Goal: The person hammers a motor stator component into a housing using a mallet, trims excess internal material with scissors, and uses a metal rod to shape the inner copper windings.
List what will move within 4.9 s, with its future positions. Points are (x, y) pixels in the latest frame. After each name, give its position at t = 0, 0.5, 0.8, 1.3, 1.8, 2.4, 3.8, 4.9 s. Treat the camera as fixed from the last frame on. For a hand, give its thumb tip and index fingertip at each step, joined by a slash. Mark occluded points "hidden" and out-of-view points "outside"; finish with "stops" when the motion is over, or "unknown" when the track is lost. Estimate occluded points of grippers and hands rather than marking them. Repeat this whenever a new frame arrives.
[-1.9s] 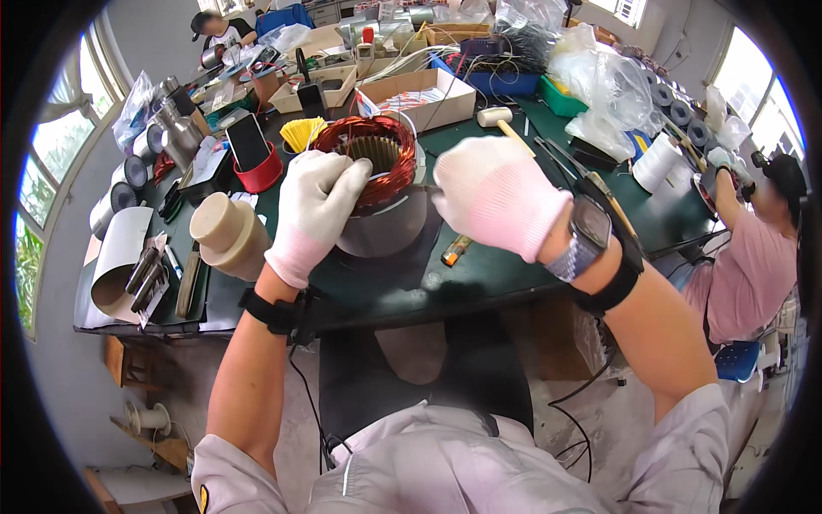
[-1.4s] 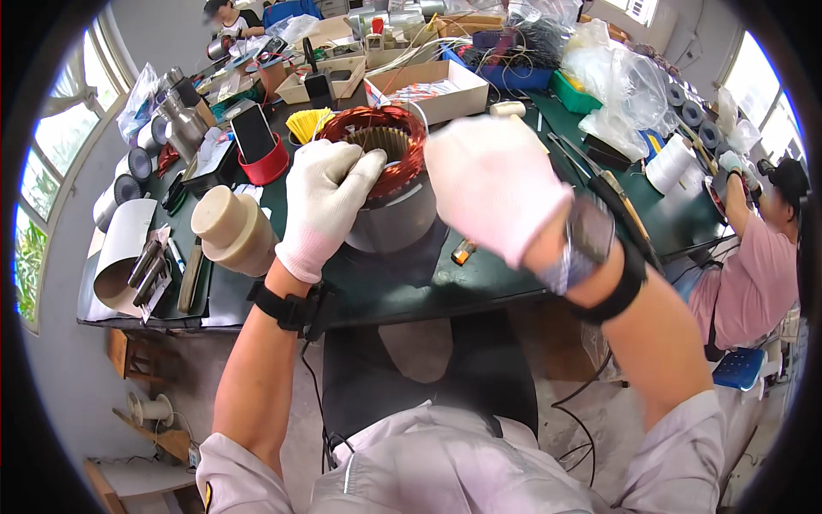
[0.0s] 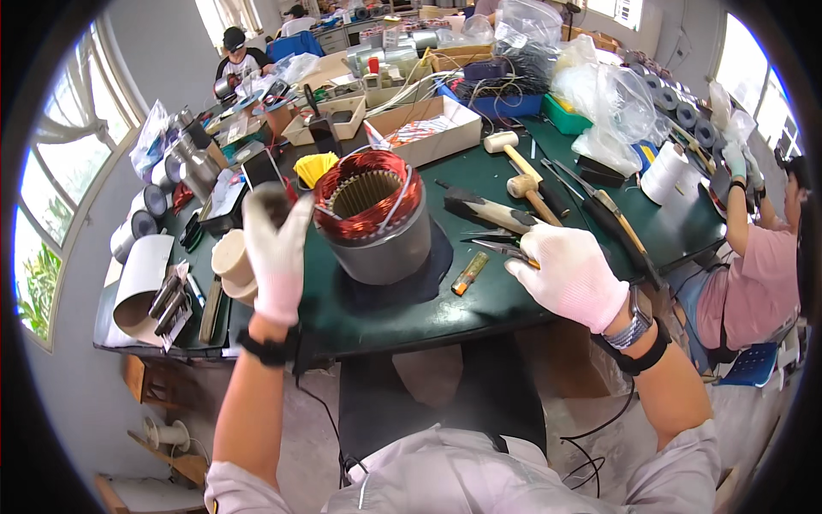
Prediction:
motor stator with copper windings: (375, 216) (372, 212) (371, 207) (375, 211) (372, 206) (372, 216) (363, 201) (375, 205)
yellow-handled needle-nose pliers: (503, 248) (430, 229) (426, 230) (418, 233) (416, 239) (425, 225) (444, 217) (421, 231)
left hand: (303, 198)/(288, 192) (370, 229)/(364, 203) (373, 210)/(365, 214) (367, 202)/(370, 204) (368, 207)/(373, 207) (357, 200)/(362, 206) (364, 252)/(367, 197) (362, 204)/(355, 214)
right hand: (511, 266)/(533, 263) (449, 245)/(456, 245) (419, 239)/(426, 238) (439, 245)/(446, 246) (438, 260)/(446, 262) (427, 222)/(447, 217) (444, 232)/(466, 230) (447, 241)/(451, 241)

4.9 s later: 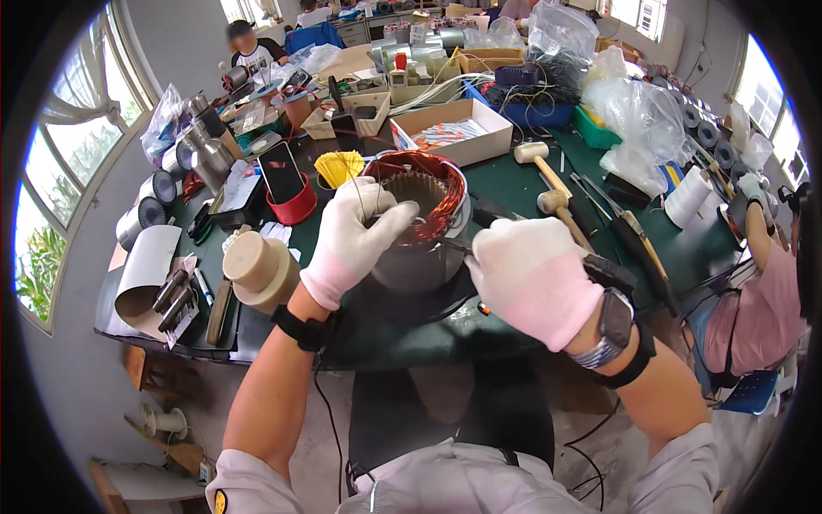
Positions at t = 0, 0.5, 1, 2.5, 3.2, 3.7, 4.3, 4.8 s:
yellow-handled needle-nose pliers: (464, 249) (457, 247) (539, 260) (488, 252) (487, 259) (468, 270) (486, 259) (477, 260)
left hand: (403, 214)/(394, 224) (387, 186)/(387, 216) (359, 251)/(343, 215) (410, 234)/(410, 239) (416, 233)/(412, 236) (412, 230)/(411, 235) (420, 232)/(412, 240) (428, 233)/(418, 239)
right hand: (490, 263)/(493, 262) (486, 252)/(491, 254) (544, 278)/(564, 278) (512, 270)/(519, 273) (505, 280)/(515, 282) (494, 283)/(502, 283) (511, 278)/(517, 279) (498, 284)/(505, 284)

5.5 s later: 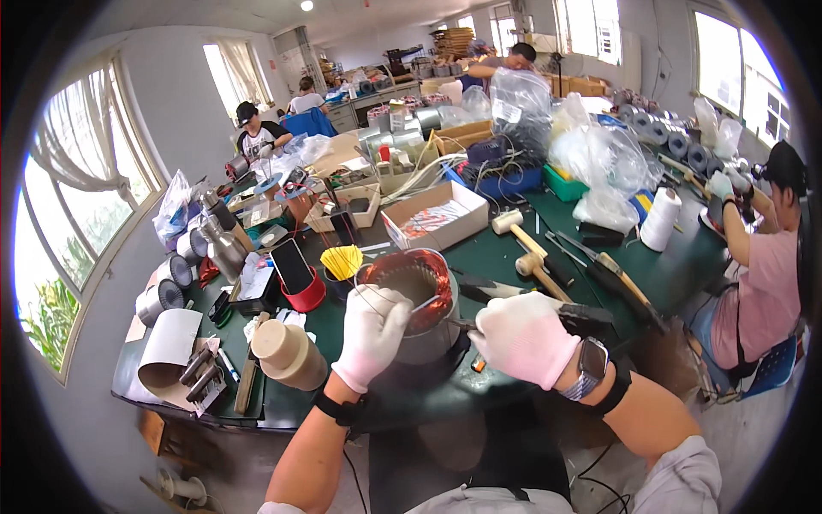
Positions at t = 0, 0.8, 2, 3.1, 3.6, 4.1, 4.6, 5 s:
motor stator with copper windings: (415, 302) (406, 285) (406, 286) (415, 305) (418, 314) (410, 308) stops
yellow-handled needle-nose pliers: (467, 326) hidden hidden hidden (520, 346) (502, 337) stops
left hand: (402, 306)/(408, 312) (414, 297)/(416, 300) (407, 284)/(408, 302) (408, 291)/(401, 312) (422, 297)/(420, 281) (384, 178)/(395, 198) (343, 299)/(330, 258) (379, 246)/(380, 251)
right hand: (478, 336)/(493, 336) (450, 320)/(455, 321) (441, 319)/(448, 320) (463, 291)/(471, 286) (519, 356)/(539, 355) (505, 347)/(517, 348) (452, 312)/(467, 272) (425, 262)/(426, 258)

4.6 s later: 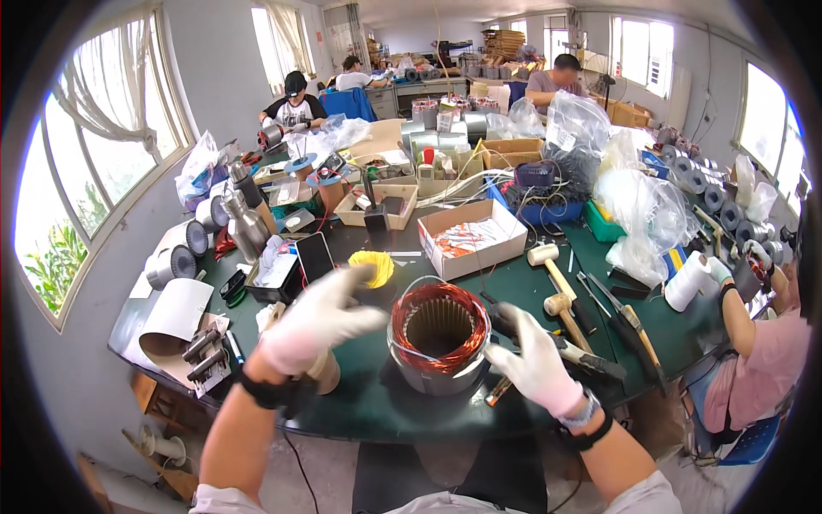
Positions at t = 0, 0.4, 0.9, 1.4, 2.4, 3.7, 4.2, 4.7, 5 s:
beige stepped plastic cylinder: (322, 373) (322, 373) (322, 373) (322, 373) (322, 373) (322, 373) (275, 355) (232, 323) (237, 325)
worn wooden stick with black tape: (572, 353) (572, 353) (572, 353) (572, 353) (572, 353) (555, 345) (577, 336) (618, 318) (624, 326)
left hand: (378, 320)/(368, 271) (420, 266)/(419, 268) (208, 232)/(231, 222) (417, 292)/(416, 279) (340, 233)/(349, 245) (304, 378)/(273, 337) (308, 360)/(272, 326) (227, 318)/(208, 295) (226, 316)/(215, 295)
right hand: (483, 350)/(504, 309) (465, 291)/(464, 286) (632, 221)/(632, 211) (446, 292)/(452, 291) (549, 390)/(554, 373) (583, 386)/(582, 377) (597, 359)/(597, 333) (613, 333)/(610, 316) (554, 339)/(561, 340)

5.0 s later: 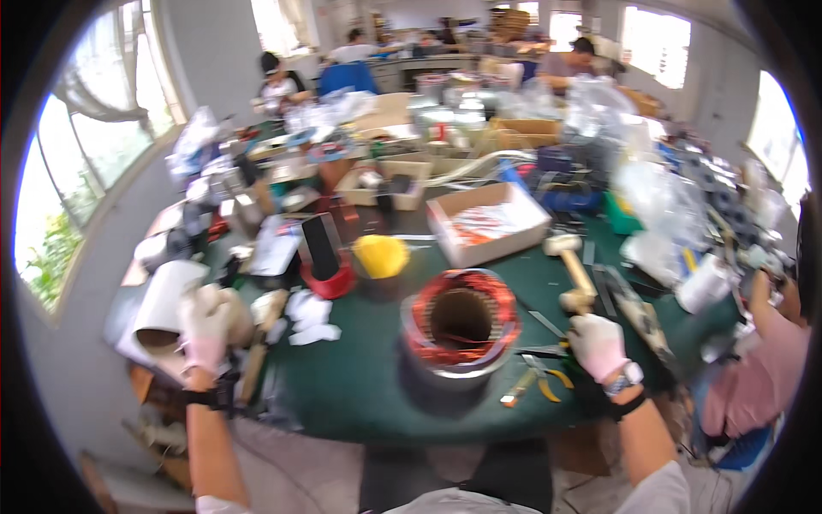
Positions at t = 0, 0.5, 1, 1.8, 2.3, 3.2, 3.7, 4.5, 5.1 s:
green and yellow scissors: (560, 351) (548, 347) (550, 243) (578, 360) stops
long flat metal rod: (546, 324) (546, 324) (559, 341) (577, 365) (563, 412) (522, 394) (569, 422) (554, 424) (527, 399)
folded white insulation paper: hidden hidden (291, 340) (470, 364) (474, 355) (501, 345) (439, 368) (481, 367) (495, 357)
left hand: (220, 308)/(207, 285) (275, 345)/(275, 341) (282, 354)/(279, 347) (440, 372)/(453, 367) (450, 368)/(457, 366) (473, 362)/(480, 360) (413, 383)/(415, 384) (450, 381)/(462, 384) (466, 372)/(473, 374)
right hand: (572, 334)/(578, 335) (546, 317)/(549, 319) (561, 268)/(566, 265) (587, 433)/(591, 402) (608, 466)/(598, 442) (552, 458)/(546, 427) (610, 478)/(602, 457) (599, 484)/(593, 458) (561, 458)/(554, 428)

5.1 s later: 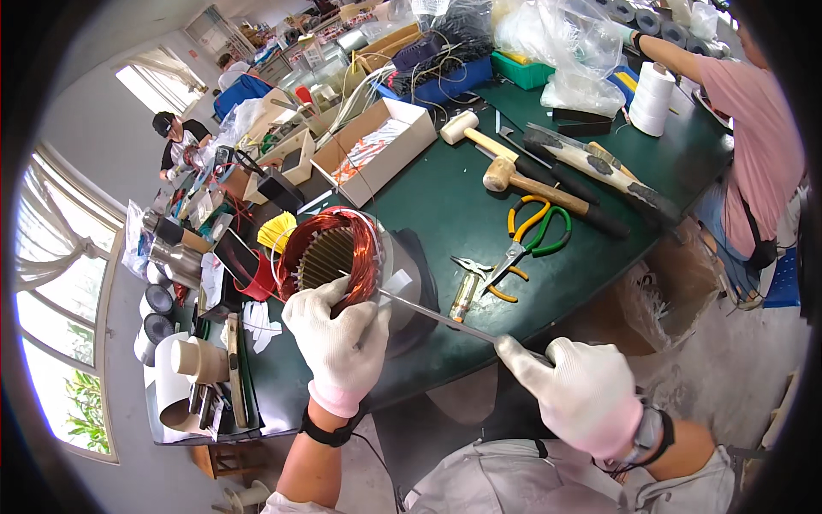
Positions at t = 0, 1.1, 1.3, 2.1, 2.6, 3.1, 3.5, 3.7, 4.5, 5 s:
long flat metal rod: (443, 319) (502, 315) (500, 325) (472, 328) (468, 339) (489, 319) (466, 313) (452, 300) (518, 325) (471, 330)
folded white insulation paper: (396, 283) (391, 283) (383, 293) (392, 282) (388, 297) (379, 281) (386, 283) (390, 284) (337, 365) (364, 293)
left hand: (374, 312)/(371, 312) (376, 316)/(370, 308) (369, 325)/(364, 316) (378, 319)/(375, 310) (368, 332)/(362, 321) (373, 313)/(368, 310) (379, 315)/(370, 314) (379, 315)/(374, 313) (328, 396)/(322, 399) (359, 319)/(354, 321)
right hand: (538, 376)/(502, 342) (629, 368)/(601, 337) (633, 372)/(598, 347) (591, 389)/(544, 352) (581, 386)/(545, 362) (624, 372)/(586, 342) (584, 352)/(547, 324) (575, 325)/(533, 307) (642, 367)/(622, 345) (618, 373)/(574, 348)

